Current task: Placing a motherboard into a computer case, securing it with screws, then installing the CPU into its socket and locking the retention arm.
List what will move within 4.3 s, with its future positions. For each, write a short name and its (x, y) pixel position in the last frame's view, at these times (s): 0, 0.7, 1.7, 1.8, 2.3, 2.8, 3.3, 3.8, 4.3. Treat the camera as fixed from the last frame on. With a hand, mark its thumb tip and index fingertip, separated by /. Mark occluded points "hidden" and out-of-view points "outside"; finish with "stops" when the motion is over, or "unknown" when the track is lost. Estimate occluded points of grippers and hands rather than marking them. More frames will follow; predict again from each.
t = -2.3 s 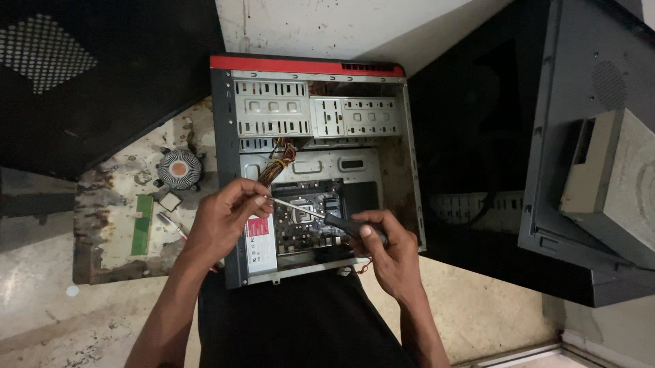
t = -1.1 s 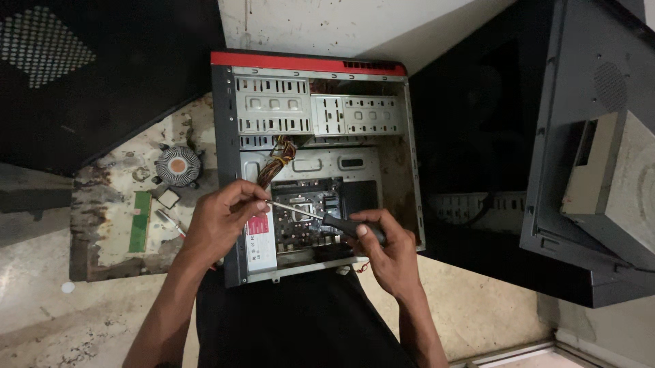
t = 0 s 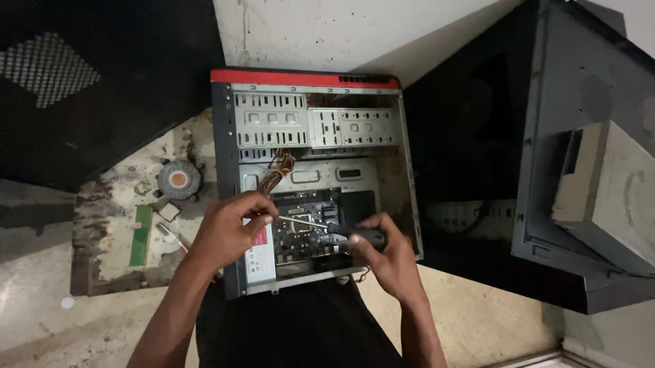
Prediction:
black-handled screwdriver: (334, 229) (355, 229) (352, 214) (354, 214) (352, 213) (351, 210) (357, 209) stops
small metal screw: (276, 217) (305, 209) (308, 203) (310, 203) (308, 203) (309, 201) (314, 197) (315, 200) (318, 206)
left hand: (271, 217)/(277, 211) (299, 210)/(305, 205) (303, 206)/(308, 199) (306, 207)/(311, 200) (304, 207)/(310, 196) (309, 205)/(311, 197) (310, 199)/(312, 191) (312, 202)/(313, 197) (315, 206)/(320, 200)
right hand: (352, 240)/(356, 231) (382, 224)/(388, 251) (378, 207)/(371, 216) (379, 207)/(379, 226) (380, 205)/(372, 214) (381, 202)/(375, 208) (385, 203)/(377, 210) (380, 205)/(374, 211) (382, 211)/(379, 208)

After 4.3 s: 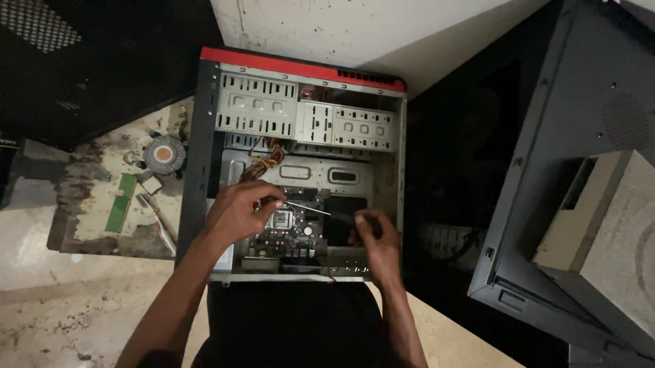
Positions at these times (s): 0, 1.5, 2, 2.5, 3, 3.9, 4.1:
black-handled screwdriver: (334, 216) (323, 215) (350, 209) stops
small metal screw: (283, 201) hidden hidden hidden hidden (313, 179) (312, 178)
left hand: (281, 201)/(287, 196) (297, 207)/(297, 208) (300, 213)/(304, 205) (304, 216)/(306, 203) (306, 204)/(308, 192) (308, 183)/(308, 172) (307, 182)/(307, 172)
right hand: (356, 220)/(355, 216) (327, 231)/(334, 213) (355, 221)/(367, 207) (360, 222)/(372, 207) (366, 223)/(379, 208) stops

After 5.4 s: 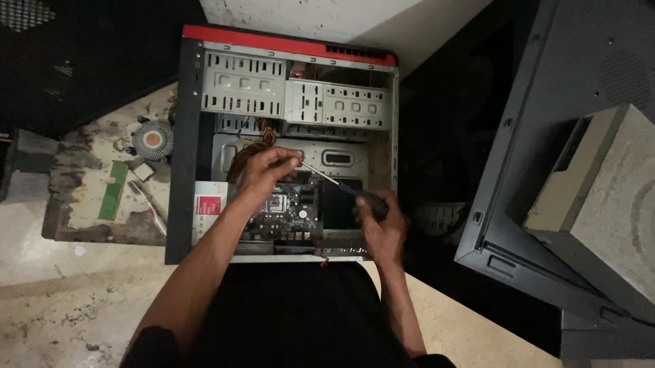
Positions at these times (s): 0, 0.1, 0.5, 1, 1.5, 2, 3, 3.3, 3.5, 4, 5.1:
black-handled screwdriver: (343, 188) (343, 188) (340, 186) (338, 185) (335, 186) (334, 183) (337, 182) (338, 184) (342, 185) (351, 191) (306, 184)
left hand: (297, 160)/(298, 155) (295, 161)/(297, 156) (293, 157)/(295, 152) (292, 155)/(293, 151) (289, 152)/(290, 151) (287, 150)/(288, 149) (290, 153)/(291, 150) (293, 158)/(293, 152) (298, 161)/(296, 154) (298, 179)/(297, 172) (286, 202)/(285, 201)
right hand: (359, 200)/(366, 196) (359, 201)/(362, 199) (354, 202)/(366, 190) (352, 201)/(362, 198) (357, 197)/(356, 205) (343, 201)/(361, 187) (356, 197)/(359, 193) (348, 202)/(361, 184) (357, 201)/(371, 189) (381, 191)/(380, 194) (300, 194)/(313, 181)

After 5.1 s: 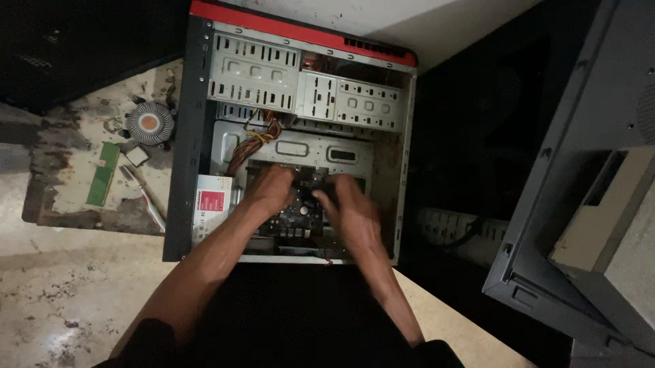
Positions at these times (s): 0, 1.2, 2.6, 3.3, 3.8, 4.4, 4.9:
black-handled screwdriver: (317, 186) (300, 185) (302, 185) (293, 188) (293, 183) (292, 188) (306, 184)
left hand: (288, 197)/(287, 196) (286, 186)/(286, 185) (299, 193)/(307, 187) (305, 192)/(312, 185) (295, 197)/(314, 189) (298, 198)/(312, 190) (289, 191)/(300, 179)
right hand: (311, 196)/(324, 184) (312, 197)/(307, 177) (298, 189)/(324, 186) (299, 185)/(314, 183) (293, 189)/(305, 165) (294, 189)/(318, 186) (313, 186)/(328, 184)

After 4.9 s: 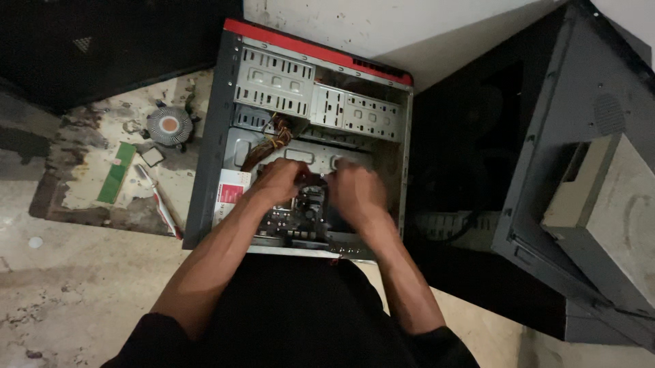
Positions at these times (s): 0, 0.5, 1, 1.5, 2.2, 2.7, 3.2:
black-handled screwdriver: (319, 179) (361, 181) (358, 170) (338, 159) (289, 150) (282, 151) (281, 151)
left hand: (297, 192)/(307, 182) (293, 184)/(298, 175) (283, 189)/(282, 191) (280, 219)/(277, 223) (277, 218)/(278, 223) (290, 219)/(284, 223) (289, 217)/(283, 224)
right hand: (326, 180)/(338, 180) (366, 181)/(377, 177) (366, 173)/(376, 169) (344, 158)/(356, 157) (294, 153)/(303, 144) (288, 154)/(295, 144) (288, 155)/(296, 144)

